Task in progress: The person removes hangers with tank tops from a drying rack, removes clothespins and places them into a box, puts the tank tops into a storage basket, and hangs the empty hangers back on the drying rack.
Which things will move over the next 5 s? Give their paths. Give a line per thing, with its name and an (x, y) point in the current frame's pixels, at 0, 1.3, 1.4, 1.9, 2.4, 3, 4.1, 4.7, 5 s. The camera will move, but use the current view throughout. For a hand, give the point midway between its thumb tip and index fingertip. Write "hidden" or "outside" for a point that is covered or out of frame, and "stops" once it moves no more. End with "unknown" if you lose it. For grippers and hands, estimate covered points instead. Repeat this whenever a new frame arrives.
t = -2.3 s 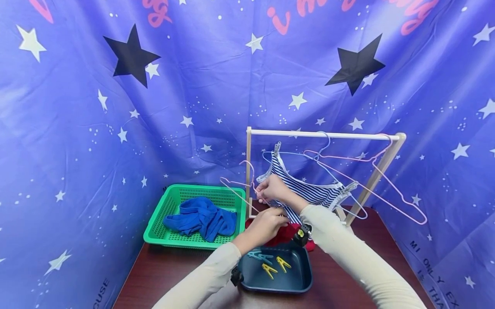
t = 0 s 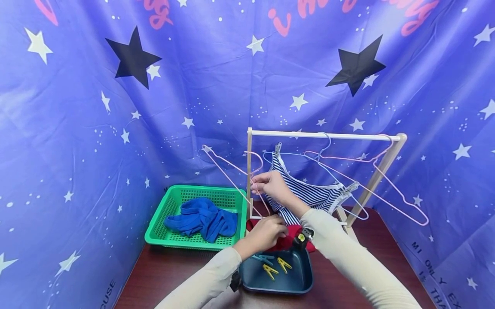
red tank top: (286, 238) (279, 233) (277, 232) (270, 224) (264, 220) (262, 215) (258, 199) (251, 188) (247, 183)
pink wire hanger: (247, 184) (265, 192) (266, 194) (273, 202) (276, 205) stops
left hand: (293, 234) (269, 219) (266, 215) (254, 201) (247, 192) (250, 181) (245, 152) (236, 129) (231, 123)
right hand: (258, 185) (283, 194) (284, 196) (288, 204) (290, 208) (290, 211) stops

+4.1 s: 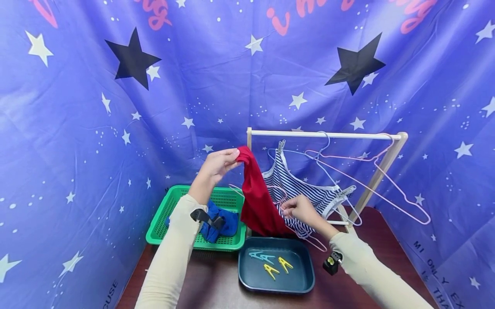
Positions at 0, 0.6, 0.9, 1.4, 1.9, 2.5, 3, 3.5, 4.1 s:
red tank top: (258, 199) (251, 188) (247, 183) (232, 173) (215, 158) (197, 149) (193, 158) (202, 168) (210, 185)
left hand: (245, 152) (236, 129) (230, 123) (203, 97) (177, 66) (152, 45) (162, 60) (186, 91) (201, 123)

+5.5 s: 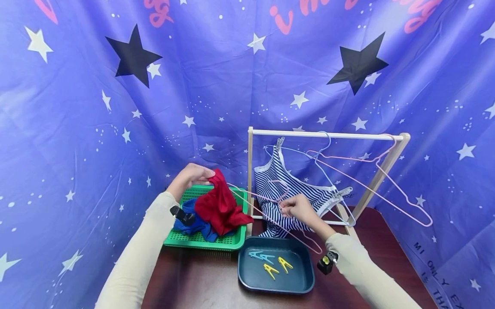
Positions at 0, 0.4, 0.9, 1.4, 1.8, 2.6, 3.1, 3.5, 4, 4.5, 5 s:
red tank top: (220, 206) (223, 210) (229, 216) (228, 216) (223, 216) (224, 216) (224, 220) (215, 209) stops
pink wire hanger: (276, 209) (276, 206) (277, 204) (276, 203) (277, 204) (276, 207) (277, 208) (278, 206) (281, 204) (288, 192) (310, 176)
left hand: (221, 176) (229, 188) (236, 201) (234, 211) (228, 219) (228, 223) (238, 213) (250, 218) stops
right hand: (288, 211) (288, 209) (289, 205) (289, 206) (289, 207) (287, 210) (289, 210) (291, 208) (295, 206) (304, 195) (328, 177)

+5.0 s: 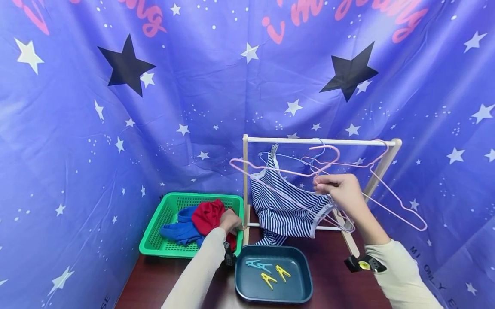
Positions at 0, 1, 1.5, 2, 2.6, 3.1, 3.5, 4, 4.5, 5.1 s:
pink wire hanger: (306, 183) (388, 182) (399, 196) (386, 196) (365, 176) (357, 175) (357, 176) (357, 177) (359, 177) (361, 177)
right hand: (323, 184) (411, 182) (423, 197) (403, 198) (382, 174) (372, 173) (371, 175) (370, 174) (373, 174) (378, 163)

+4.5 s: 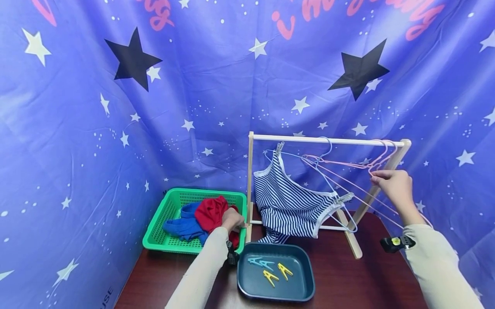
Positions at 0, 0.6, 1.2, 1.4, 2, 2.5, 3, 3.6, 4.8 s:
light blue wire hanger: (316, 172) (316, 172) (316, 172) (316, 172) (315, 170) (315, 169) (322, 167) (328, 179) (303, 204)
navy and white striped tank top: (289, 203) (289, 203) (289, 203) (289, 203) (289, 203) (290, 202) (295, 200) (299, 210) (291, 229)
gray clothespin: (279, 148) (279, 148) (279, 148) (279, 148) (279, 148) (279, 148) (279, 147) (281, 162) (261, 193)
right hand: (379, 175) (386, 164) (338, 165) (331, 166) (324, 170) (325, 168) (335, 163) (342, 177) (319, 202)

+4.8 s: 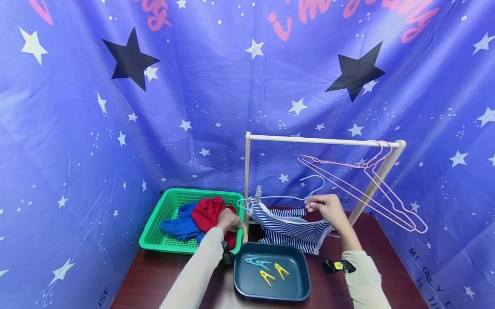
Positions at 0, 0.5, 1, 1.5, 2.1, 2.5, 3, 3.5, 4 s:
light blue wire hanger: (300, 204) (290, 207) (285, 211) (283, 213) (282, 214) stops
navy and white striped tank top: (288, 229) (279, 228) (276, 227) (273, 227) stops
gray clothespin: (258, 193) (249, 199) (246, 203) (244, 206) (242, 207) (241, 208) (239, 208) stops
left hand: (246, 225) (245, 225) (243, 225) (236, 220) (244, 196) (248, 204) stops
right hand: (315, 203) (305, 207) (299, 209) (297, 213) (294, 215) stops

